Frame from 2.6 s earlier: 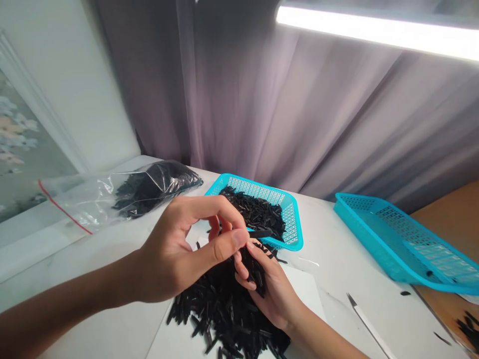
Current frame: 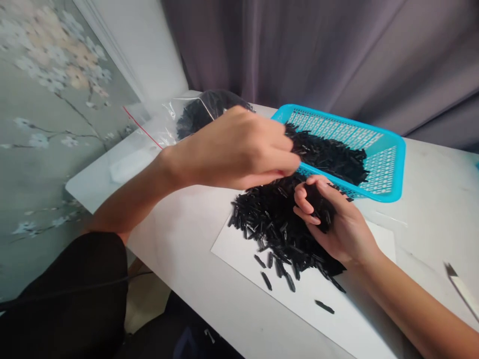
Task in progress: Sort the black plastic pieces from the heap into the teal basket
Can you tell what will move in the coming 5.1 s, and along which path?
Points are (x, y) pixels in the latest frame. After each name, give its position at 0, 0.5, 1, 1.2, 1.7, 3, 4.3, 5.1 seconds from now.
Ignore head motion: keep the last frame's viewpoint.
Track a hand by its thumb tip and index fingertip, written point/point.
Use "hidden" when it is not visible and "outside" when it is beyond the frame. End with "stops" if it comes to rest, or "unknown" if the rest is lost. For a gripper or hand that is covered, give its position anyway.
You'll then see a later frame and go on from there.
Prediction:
handful of black plastic pieces: (320, 206) (321, 207) (323, 207) (325, 206) (331, 213) (332, 212) (335, 216) (326, 208)
black plastic piece: hidden hidden (292, 256) (322, 206) hidden hidden (450, 197) hidden
left hand: (282, 166)/(274, 173) (260, 259)/(262, 253) (285, 249)/(289, 251) (305, 206)/(312, 204) unknown
right hand: (313, 179)/(310, 185) (317, 182)/(311, 184) (318, 181)/(313, 185) (318, 179)/(314, 185) (323, 177)/(313, 184) (324, 178)/(313, 185) (325, 179)/(315, 187) (319, 182)/(315, 186)

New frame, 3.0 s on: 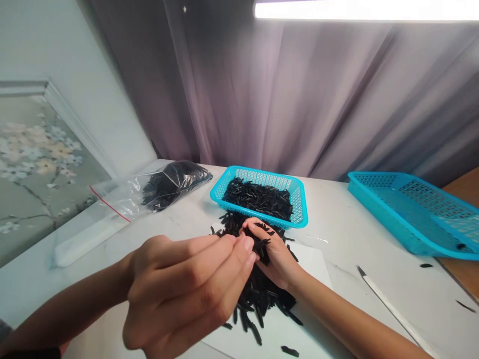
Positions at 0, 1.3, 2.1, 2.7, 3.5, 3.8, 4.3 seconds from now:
black plastic piece: (227, 325) (227, 325) (226, 324) (253, 255) (257, 252) (257, 247) (259, 179)
left hand: (223, 290)/(244, 274) (239, 232)/(249, 228) (226, 320)/(225, 320) (249, 253)/(247, 238) (254, 256)/(251, 242) (255, 255)/(251, 238) (258, 184)/(256, 178)

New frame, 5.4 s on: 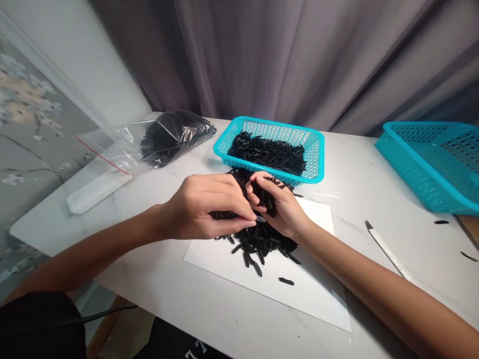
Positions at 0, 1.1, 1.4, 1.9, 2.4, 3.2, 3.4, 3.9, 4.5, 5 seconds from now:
black plastic piece: (259, 218) (264, 219) (265, 220) (267, 223) (268, 211) hidden hidden hidden hidden hidden
black plastic piece: hidden hidden hidden hidden hidden hidden hidden (263, 246) (265, 219) (263, 216)
left hand: (254, 219)/(256, 229) (257, 217)/(260, 208) (256, 218)/(261, 203) (258, 223)/(266, 209) (255, 212)/(272, 203) (246, 263)/(249, 260) (255, 260)/(253, 260) (264, 238)/(265, 244) (261, 229)/(260, 207) (256, 227)/(251, 209)

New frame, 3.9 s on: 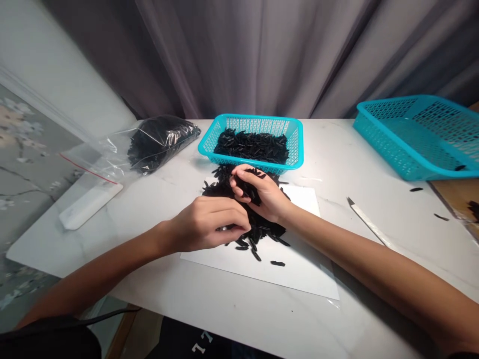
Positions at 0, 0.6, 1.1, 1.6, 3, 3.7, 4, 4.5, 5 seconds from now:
black plastic piece: (245, 232) (236, 205) (231, 202) (225, 212) hidden hidden hidden hidden hidden
left hand: (246, 225)/(247, 230) (236, 215)/(228, 194) (230, 213)/(216, 195) (229, 219)/(216, 203) (244, 247)/(248, 242) (259, 195)/(255, 151) (265, 186)/(263, 150) (257, 183)/(256, 169) (250, 166)/(251, 155)
right hand: (237, 171)/(236, 174) (237, 170)/(236, 175) (236, 170)/(235, 174) (236, 171)/(236, 175) (238, 173)/(236, 175) (246, 157)/(240, 163) (242, 165)/(242, 164) (249, 163)/(249, 160) (251, 165)/(250, 160)

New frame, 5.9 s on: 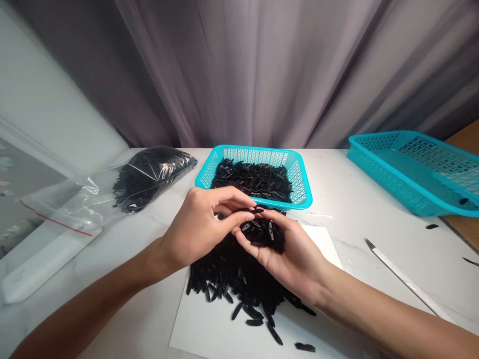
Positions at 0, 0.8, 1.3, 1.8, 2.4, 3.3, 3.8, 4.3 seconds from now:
left hand: (254, 214)/(258, 206) (253, 216)/(266, 210) (253, 217)/(263, 212) (256, 217)/(264, 211) (242, 192)/(244, 174) (259, 226)/(241, 223) (252, 232)/(230, 219) (243, 184)/(231, 156)
right hand: (256, 211)/(258, 209) (256, 212)/(255, 207) (255, 212)/(255, 208) (255, 213)/(258, 211) (254, 210)/(246, 212) (253, 211)/(252, 212) (254, 211)/(252, 214) (256, 208)/(245, 212)

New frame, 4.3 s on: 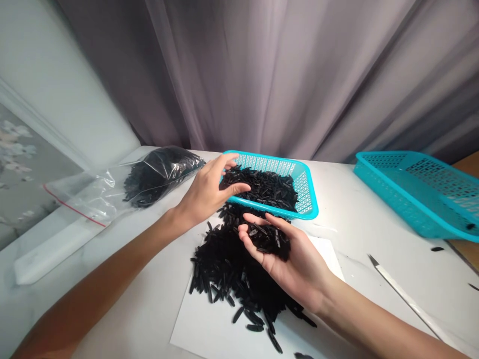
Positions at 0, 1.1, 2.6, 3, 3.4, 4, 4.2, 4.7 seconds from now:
left hand: (254, 189)/(245, 162) (259, 224)/(271, 221) (259, 202)/(257, 204) (254, 221)/(255, 214) (249, 221)/(253, 218) (252, 221)/(255, 218) (252, 222)/(255, 217) (257, 221)/(256, 217)
right hand: (265, 214)/(254, 216) (264, 215)/(258, 211) (262, 219)/(252, 218) (266, 215)/(257, 210) (269, 212)/(255, 208) (269, 212)/(257, 209) (269, 211)/(257, 208) (268, 212)/(249, 207)

